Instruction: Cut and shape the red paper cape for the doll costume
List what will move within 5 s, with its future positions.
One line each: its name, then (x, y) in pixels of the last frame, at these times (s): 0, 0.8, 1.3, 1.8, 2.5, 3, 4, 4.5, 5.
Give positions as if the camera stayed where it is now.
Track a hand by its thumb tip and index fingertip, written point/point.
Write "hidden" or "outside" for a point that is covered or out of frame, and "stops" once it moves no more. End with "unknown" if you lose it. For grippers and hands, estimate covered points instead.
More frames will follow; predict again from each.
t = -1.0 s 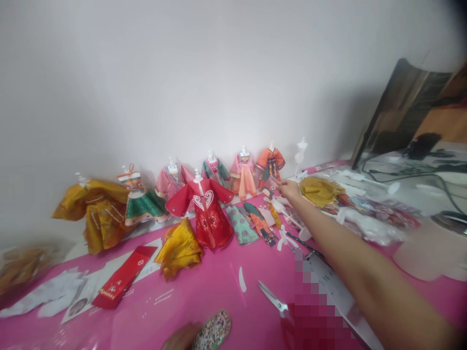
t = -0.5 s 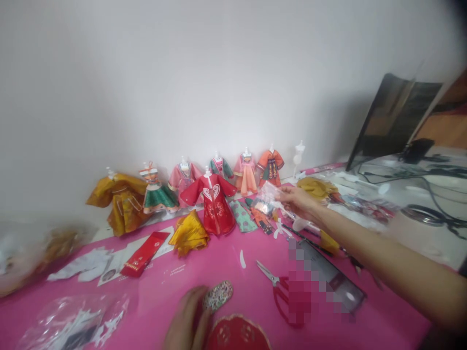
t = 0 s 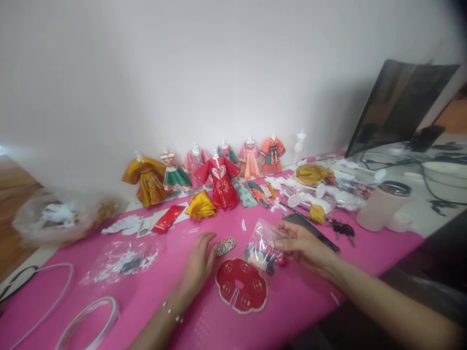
small clear zip bag: (263, 245) outside outside outside outside outside outside (239, 346) (238, 317)
small dark packet of pale beads: (258, 258) outside outside outside outside outside outside outside (231, 327)
right hand: (273, 246)/(274, 233) outside/(273, 332) outside/(282, 327) outside outside outside (256, 344)/outside (255, 338)/outside (256, 303)/(250, 319)

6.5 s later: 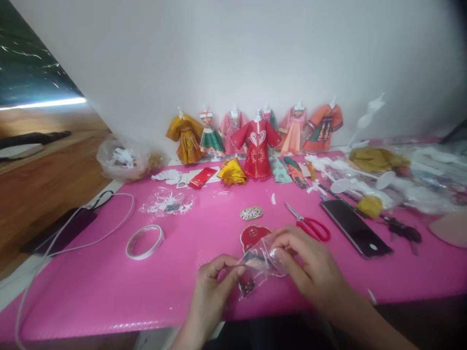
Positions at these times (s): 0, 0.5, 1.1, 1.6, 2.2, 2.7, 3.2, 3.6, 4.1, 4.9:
small clear zip bag: (255, 269) (243, 252) (215, 223) stops
small dark packet of pale beads: (258, 260) (270, 228) (280, 228) (268, 215) (263, 206) (265, 204) (258, 204) stops
left hand: (244, 265)/(244, 274) (234, 253)/(233, 262) (210, 219)/(204, 212) (264, 216)/(261, 219) (258, 205)/(256, 212) (262, 238)/(262, 238) (260, 244)/(263, 242) stops
right hand: (280, 248)/(274, 256) (291, 209)/(288, 217) (289, 212)/(290, 218) (269, 203)/(271, 208) (262, 207)/(263, 209) (262, 204)/(269, 206) (263, 204)/(264, 207) (264, 205)/(263, 207) (262, 205)/(261, 208) (262, 203)/(259, 205)

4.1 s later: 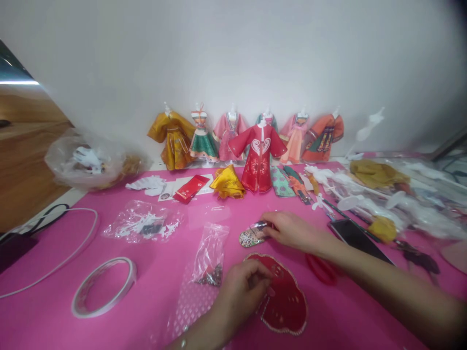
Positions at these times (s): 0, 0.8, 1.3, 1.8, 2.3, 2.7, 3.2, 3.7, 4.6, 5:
small clear zip bag: (209, 255) (209, 255) (209, 255) (209, 255) (209, 255) (209, 255) (215, 250) (221, 261) (249, 307) (253, 325)
small dark packet of pale beads: (261, 228) (262, 226) (261, 226) (279, 226) (279, 256) (292, 286) (309, 331) (314, 324) (276, 322) (278, 328)
left hand: (270, 284)/(273, 282) (269, 282)/(271, 283) (269, 282)/(271, 282) (265, 269)/(266, 271) (261, 257)/(261, 268) (268, 287)/(268, 288) (223, 243)/(204, 233) (216, 272)/(215, 241) (250, 341)/(240, 275) outside/(249, 283)
right hand: (267, 228)/(265, 232) (268, 226)/(263, 228) (269, 226)/(267, 228) (277, 230)/(276, 228) (278, 264)/(269, 248) (309, 289)/(307, 286) (323, 334)/(318, 328) (329, 330)/(328, 330) (278, 317)/(285, 304) (281, 324)/(287, 309)

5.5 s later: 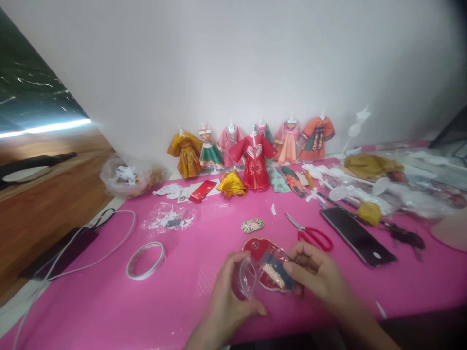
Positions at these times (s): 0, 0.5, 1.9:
small clear zip bag: (248, 278) (259, 275) (259, 275)
small dark packet of pale beads: (276, 272) (264, 271) (255, 279)
left hand: (269, 305)/(249, 256) (273, 299)/(254, 255) (263, 287)/(249, 254)
right hand: (281, 262)/(289, 266) (265, 266)/(275, 265) (262, 283)/(255, 275)

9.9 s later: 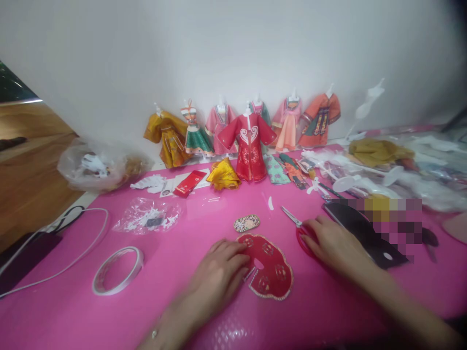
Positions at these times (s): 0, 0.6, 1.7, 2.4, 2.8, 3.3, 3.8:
red paper cape with gold trim: (264, 266) (255, 263) (255, 263) (253, 260) stops
left hand: (246, 268)/(254, 264) (233, 253)/(243, 255) (243, 259)/(248, 261) (238, 241)/(245, 242) (234, 237)/(239, 238) stops
right hand: (305, 233)/(306, 231) (277, 214)/(272, 218) (279, 222)/(271, 221) (278, 220)/(272, 222) (276, 216)/(274, 223) (278, 225)/(266, 224) (302, 229)/(301, 231)

